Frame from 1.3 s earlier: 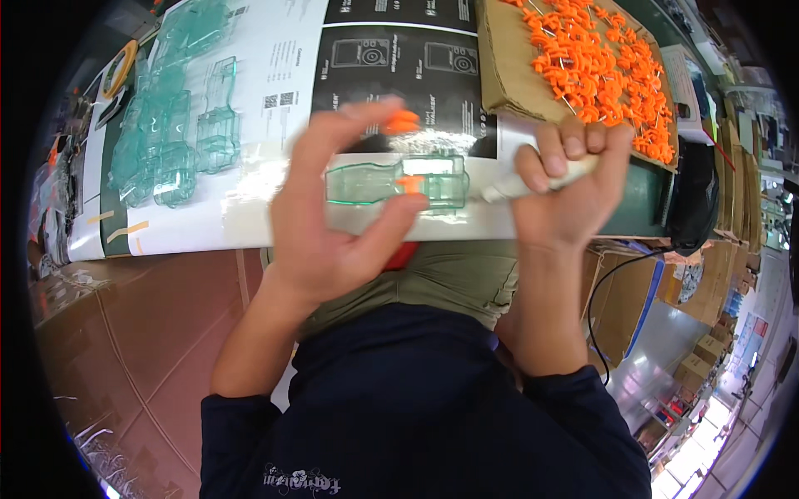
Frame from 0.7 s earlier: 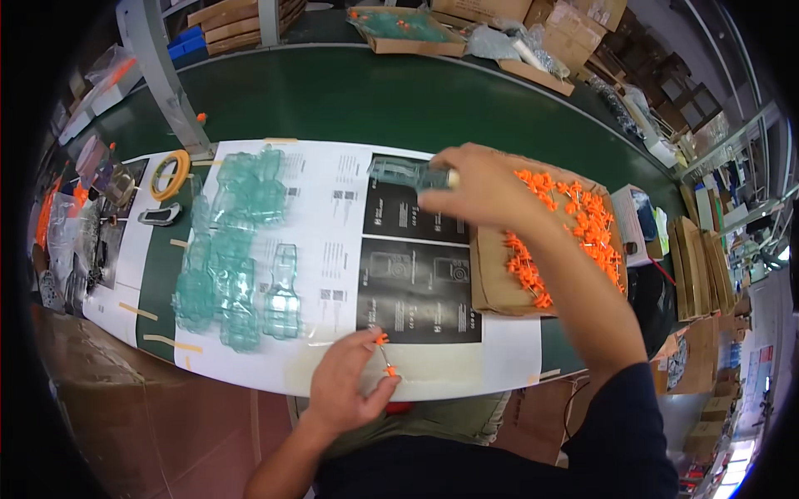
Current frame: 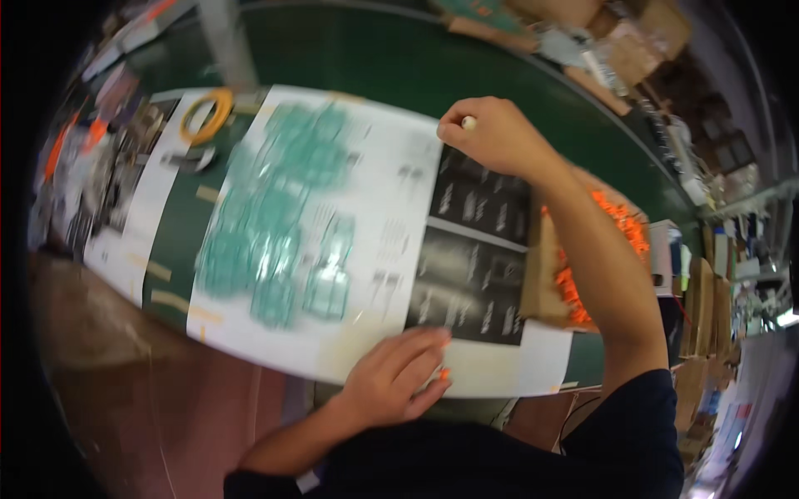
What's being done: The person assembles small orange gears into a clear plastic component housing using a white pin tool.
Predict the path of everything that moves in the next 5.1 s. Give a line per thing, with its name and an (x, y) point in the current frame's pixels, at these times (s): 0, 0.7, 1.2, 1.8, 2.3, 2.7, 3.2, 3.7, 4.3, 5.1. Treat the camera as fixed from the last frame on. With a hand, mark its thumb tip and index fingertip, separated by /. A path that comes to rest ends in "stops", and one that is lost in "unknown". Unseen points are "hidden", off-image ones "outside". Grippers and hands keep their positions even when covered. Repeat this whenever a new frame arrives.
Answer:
orange gear axle: (444, 363) (433, 353) (407, 346) (378, 325) (385, 356) (471, 373) (486, 361) (485, 360) (485, 361) (485, 375)
white pin tool: (468, 124) (394, 142) (437, 209) (466, 384) (516, 372) (505, 330) (516, 348) (529, 367) (517, 371) (497, 377)
clear green plastic housing: hidden (352, 145) (405, 199) (427, 357) (459, 351) (450, 353) (473, 362) (470, 361) (476, 362) (448, 356)
left hand: (445, 374)/(441, 352) (435, 375)/(429, 344) (410, 372)/(388, 340) (389, 350)/(360, 310) (389, 375)/(351, 344) (457, 389)/(484, 361) (472, 374)/(504, 345) (472, 375)/(498, 343) (476, 378)/(493, 334) (473, 374)/(494, 346)
right hand: (452, 135)/(456, 135) (367, 163)/(380, 142) (426, 237)/(427, 187) (455, 372)/(446, 351) (485, 376)/(477, 355) (488, 338)/(484, 334) (556, 354)/(533, 361) (619, 334)/(590, 372) (554, 285)/(539, 338) (585, 367)/(550, 398)

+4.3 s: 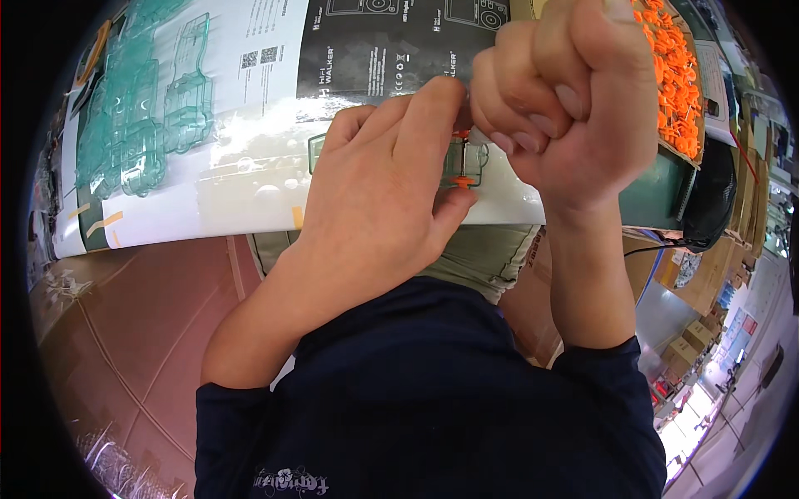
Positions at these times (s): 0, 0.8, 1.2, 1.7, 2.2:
orange gear axle: (463, 157) (468, 185) (459, 184) (463, 146) hidden
white pin tool: (519, 168) (473, 175) (452, 178) (540, 180) (587, 217)
clear green plastic housing: (447, 160) (398, 154) (391, 158) (427, 150) hidden
left hand: (455, 191)/(468, 103) (451, 186)/(474, 126) (446, 194)/(473, 124) (416, 177)/(435, 98) unknown
right hand: outside/(556, 85) (682, 160)/(593, 235) (674, 160)/(571, 235) (499, 179)/(501, 122) (544, 209)/(547, 201)

